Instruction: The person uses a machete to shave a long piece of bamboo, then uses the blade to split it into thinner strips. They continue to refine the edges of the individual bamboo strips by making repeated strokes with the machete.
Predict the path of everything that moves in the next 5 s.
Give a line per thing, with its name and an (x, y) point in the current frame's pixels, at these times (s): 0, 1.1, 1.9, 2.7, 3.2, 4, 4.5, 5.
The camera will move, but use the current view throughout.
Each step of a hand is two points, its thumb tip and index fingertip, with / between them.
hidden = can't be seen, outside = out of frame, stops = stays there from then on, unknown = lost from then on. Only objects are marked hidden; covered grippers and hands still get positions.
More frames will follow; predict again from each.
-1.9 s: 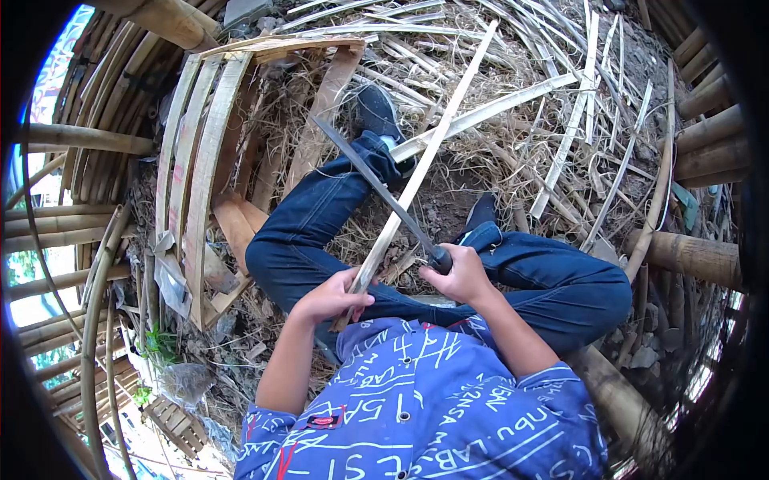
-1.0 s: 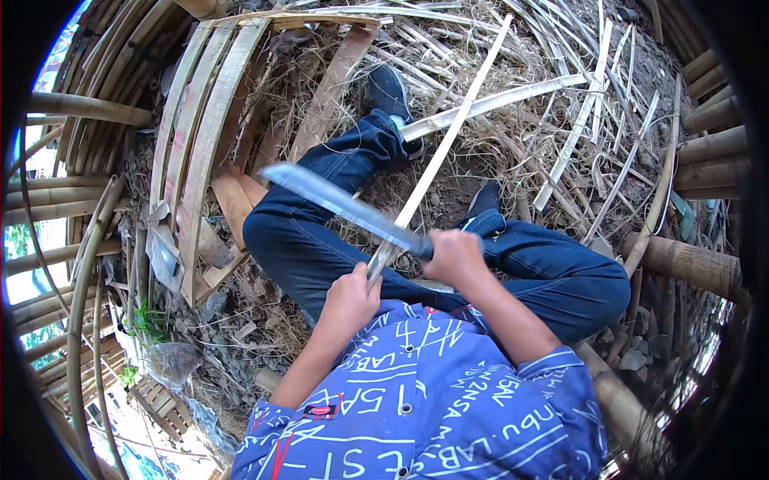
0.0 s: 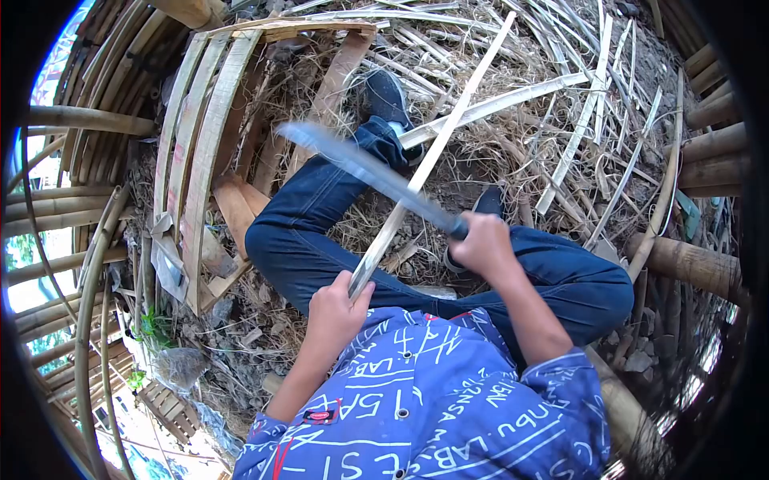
machete: (382, 180) (435, 161) (429, 136) (381, 185) (458, 123) (451, 125) (419, 165) (455, 131)
left hand: (370, 282)/(355, 289) (368, 281)/(348, 286) (362, 277)/(342, 288) (358, 281)/(336, 292) (355, 293)/(335, 302) (346, 296)/(328, 305) (356, 274)/(335, 286) (341, 280)/(322, 294)
right hand: (455, 233)/(460, 225) (495, 202)/(504, 195) (480, 190)/(487, 182) (457, 221)/(461, 211) (507, 169)/(513, 164) (501, 166)/(506, 160) (480, 197)/(483, 188) (508, 170)/(513, 164)

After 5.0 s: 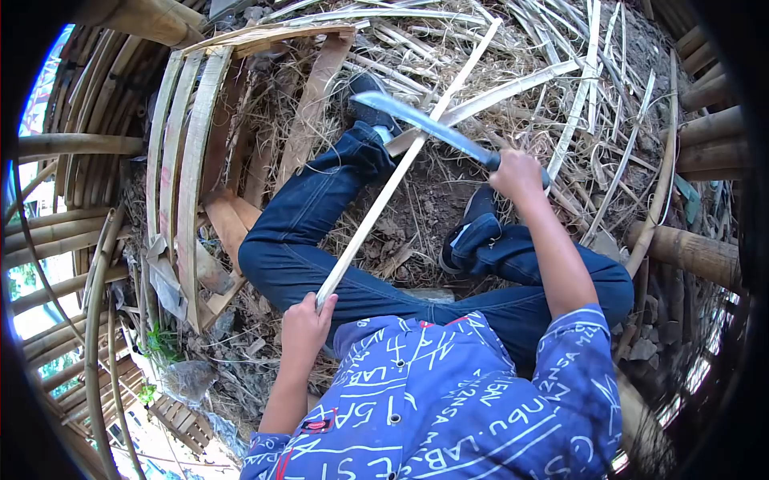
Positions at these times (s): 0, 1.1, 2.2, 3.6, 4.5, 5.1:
machete: (442, 132) (470, 131) (489, 113) (628, 106) (487, 158) (400, 180)
long bamboo strip: (408, 157) (430, 192) (424, 165) (303, 129) (428, 111) (433, 129)
left hand: (334, 294)/(316, 308) (300, 335)/(285, 339) (279, 324)/(267, 332) (219, 344)/(216, 348) (412, 268)/(389, 266) (415, 274)/(396, 272)
right hand: (499, 170)/(505, 162) (525, 169)/(531, 162) (544, 164)/(550, 160) (635, 169)/(639, 173) (464, 239)/(472, 243) (436, 258)/(448, 259)

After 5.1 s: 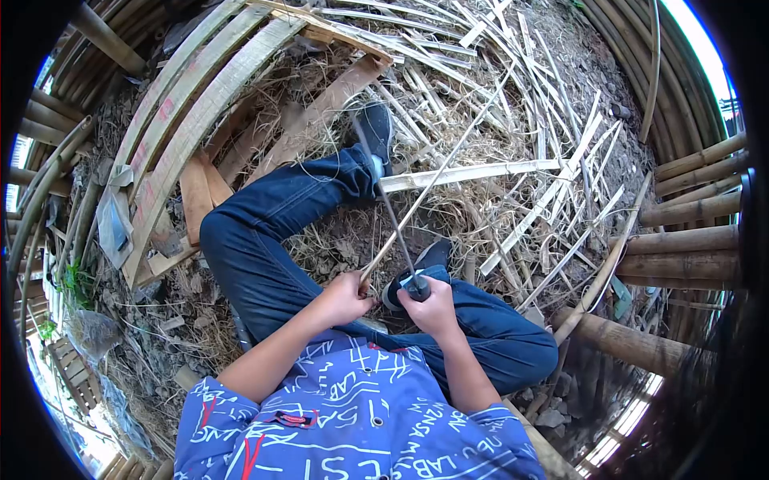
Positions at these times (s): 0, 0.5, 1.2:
machete: (390, 211) (346, 233) (377, 217)
left hand: (375, 298)/(359, 291) (365, 297)/(357, 287) (355, 295)/(349, 290)
right hand: (401, 288)/(410, 292) (398, 289)/(410, 284) (439, 262)/(448, 257)

